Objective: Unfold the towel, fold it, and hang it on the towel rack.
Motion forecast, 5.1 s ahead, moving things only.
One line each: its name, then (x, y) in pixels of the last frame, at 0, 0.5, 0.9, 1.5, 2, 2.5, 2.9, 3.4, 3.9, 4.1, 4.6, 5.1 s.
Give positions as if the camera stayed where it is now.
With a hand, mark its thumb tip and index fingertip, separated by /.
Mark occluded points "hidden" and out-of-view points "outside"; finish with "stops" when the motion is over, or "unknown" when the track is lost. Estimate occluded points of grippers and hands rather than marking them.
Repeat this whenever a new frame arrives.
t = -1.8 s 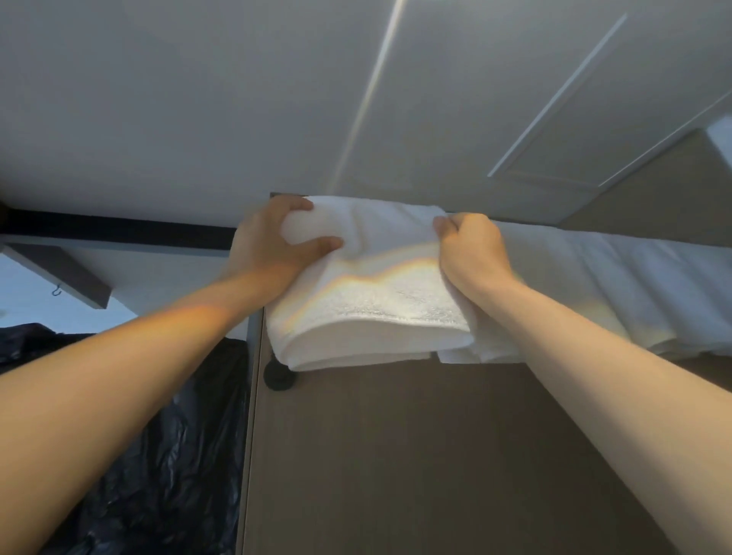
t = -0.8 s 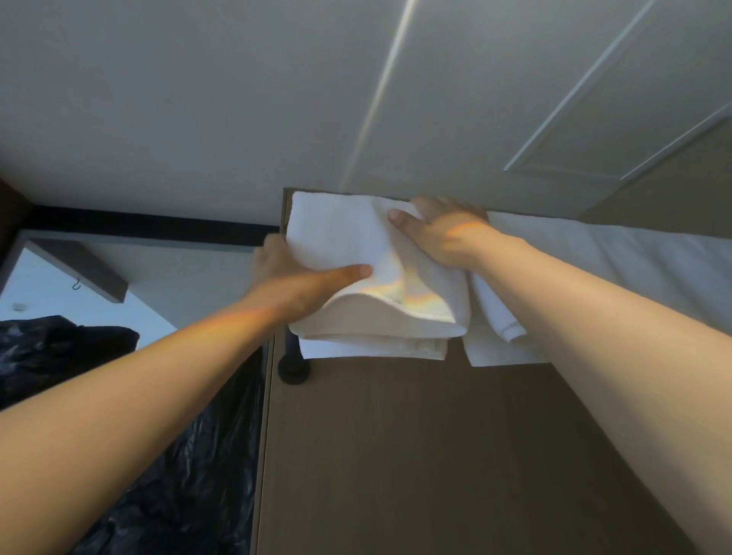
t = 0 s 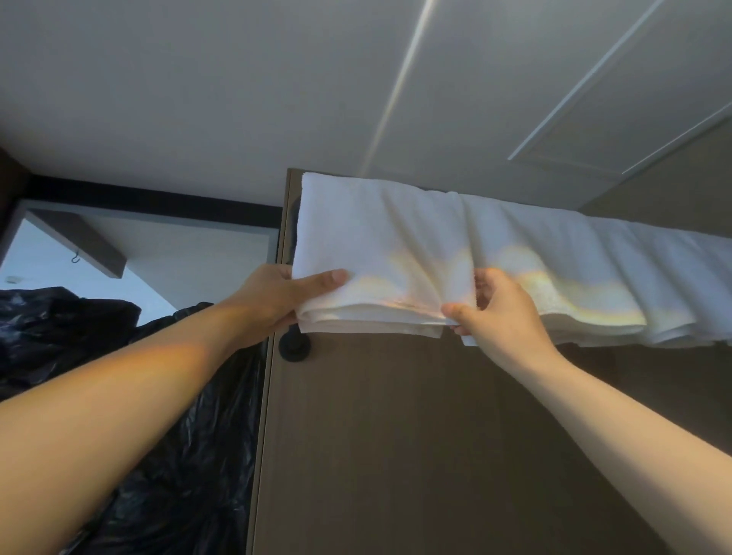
folded white towel: (384, 254) (379, 251) (379, 253) (379, 254) (381, 257) (382, 254) (370, 257) (380, 260) (388, 257) (388, 257) hidden hidden
left hand: (343, 275)/(333, 286) (336, 263)/(340, 287) (344, 291)/(330, 297) (346, 287)/(328, 306) (339, 303)/(324, 312) (354, 256)/(327, 276) (349, 264)/(331, 269) (358, 272)/(342, 267) (349, 393)/(328, 384) outside unknown
right hand: (444, 305)/(458, 280) (377, 324)/(368, 281) (441, 283)/(443, 274) (417, 278)/(417, 278) (420, 290)/(427, 299) (431, 300)/(452, 302) (365, 189)/(377, 185) (388, 217)/(408, 191) (412, 421)/(421, 375) outside outside unknown

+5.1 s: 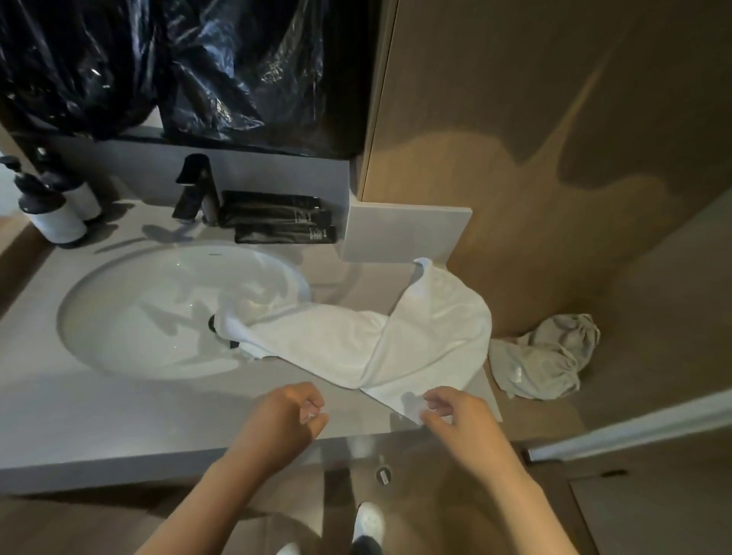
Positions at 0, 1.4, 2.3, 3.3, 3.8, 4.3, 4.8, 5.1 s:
white hand towel: (383, 341) (390, 337) (365, 321) (397, 338) (387, 330) (360, 314) (358, 229) (358, 234)
left hand: (324, 417)/(320, 414) (211, 351)/(206, 349) (246, 310)/(235, 291) (338, 264)/(350, 253) (314, 232)/(311, 235) (262, 153)/(259, 164) (233, 34)/(237, 61) (326, 90)/(301, 89)
right hand: (420, 408)/(420, 393) (256, 352)/(251, 342) (351, 259)/(341, 267) (344, 300)/(347, 311) (338, 276)/(335, 285) (364, 264)/(372, 284) (419, 60)/(422, 97) (404, 76)/(426, 114)

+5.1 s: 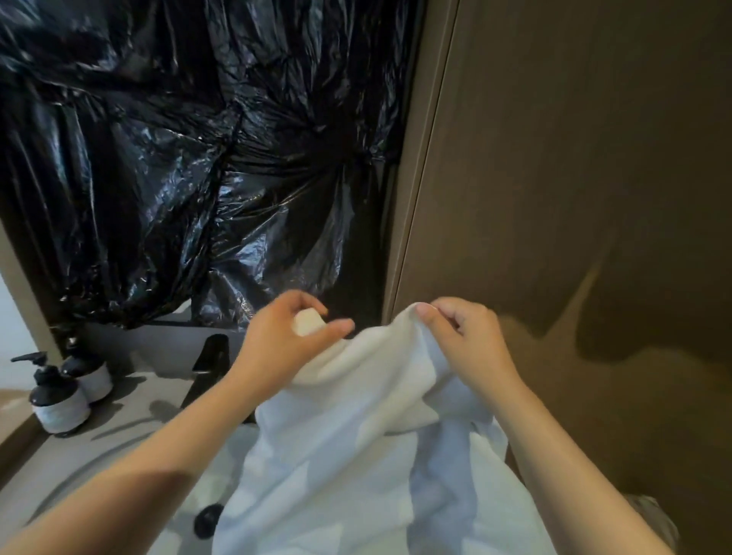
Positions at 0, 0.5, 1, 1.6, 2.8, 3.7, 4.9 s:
white hand towel: (377, 452) (373, 479) (404, 456) (408, 430) (404, 478) (413, 419) (416, 460)
left hand: (347, 322)/(323, 318) (326, 354)/(311, 365) (318, 320)/(301, 327) (332, 301)/(296, 285) (397, 365)/(392, 369) (329, 262)/(319, 284) (391, 352)/(386, 367)
right hand: (419, 305)/(443, 339) (413, 352)/(436, 384) (478, 322)/(508, 353) (494, 297)/(510, 322) (409, 342)/(418, 363) (490, 283)/(506, 305) (425, 358)/(430, 374)

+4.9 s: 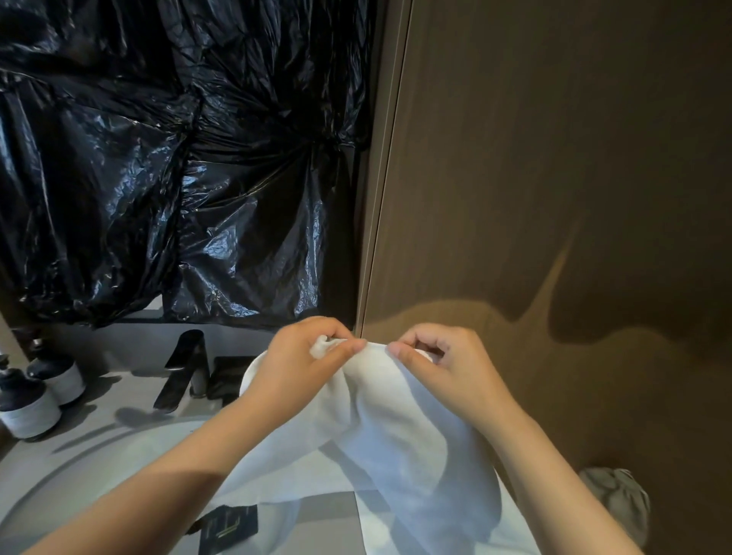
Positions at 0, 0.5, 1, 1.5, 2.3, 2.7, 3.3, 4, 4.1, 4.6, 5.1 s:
white hand towel: (383, 446) (392, 426) (371, 438) (382, 454) (443, 405) (453, 453) (429, 480) (415, 475) (419, 461) (415, 506) (400, 506)
left hand: (359, 341)/(353, 356) (331, 298)/(322, 311) (363, 340)/(362, 314) (374, 337)/(375, 351) (441, 236)/(425, 272) (426, 319)/(432, 331) (388, 392)/(353, 360) (366, 341)/(383, 331) (378, 317)/(395, 308) (392, 409)/(417, 413) (360, 416)/(377, 422)
right hand: (392, 345)/(397, 361) (455, 322)/(479, 341) (414, 323)/(434, 348) (438, 347)/(454, 368) (535, 250)/(534, 297) (538, 342)/(537, 380) (499, 367)/(495, 403) (467, 360)/(450, 358) (477, 361)/(457, 356) (449, 405)/(447, 407) (403, 408)/(401, 417)

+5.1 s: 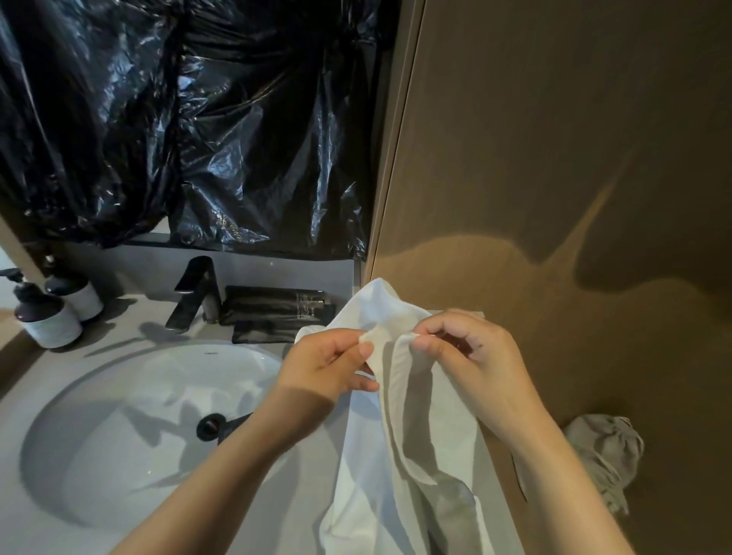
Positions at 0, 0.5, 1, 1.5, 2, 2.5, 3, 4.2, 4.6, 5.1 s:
white hand towel: (403, 429) (402, 436) (403, 439) (401, 431) (361, 354) (324, 351) (335, 338) (442, 241) (426, 276) (411, 354)
left hand: (367, 343)/(384, 351) (370, 349)/(393, 356) (370, 355)/(391, 358) (362, 323)/(368, 342) (316, 176)/(334, 194) (288, 193)/(301, 198) (287, 168)/(299, 178) outside/(319, 27) (339, 79)/(349, 97) (427, 246)/(438, 253)
right hand: (413, 337)/(410, 345) (393, 342)/(391, 348) (389, 348)/(387, 353) (401, 328)/(407, 339) (465, 276)/(481, 300) (450, 341)/(462, 373) (493, 330)/(498, 350) (694, 75)/(672, 102) (640, 180)/(628, 189) (465, 284)/(466, 251)

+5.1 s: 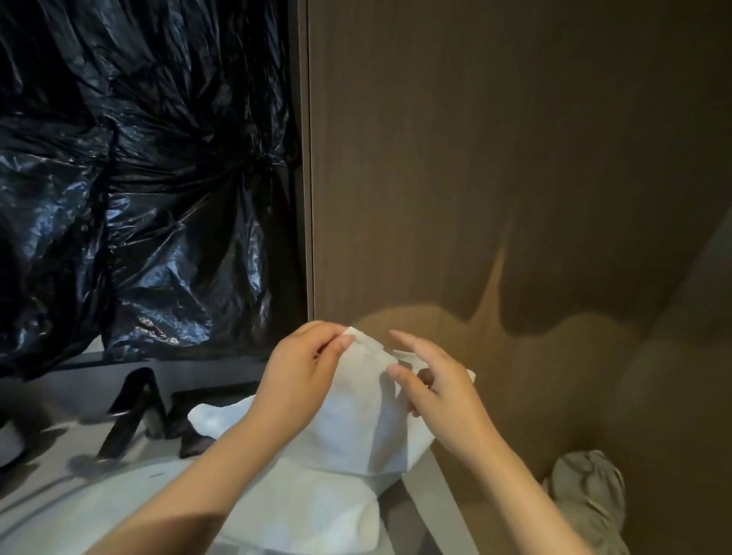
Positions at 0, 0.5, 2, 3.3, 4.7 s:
white hand towel: (343, 446) (342, 465) (401, 439) (368, 392) (352, 469)
left hand: (345, 336)/(357, 340) (337, 403)/(344, 395) (301, 413)/(304, 413) (275, 311)/(278, 310) (333, 400)/(327, 392)
right hand: (386, 364)/(383, 332) (393, 376)/(384, 386) (433, 262)/(420, 273) (543, 296)/(524, 312) (396, 385)/(401, 407)

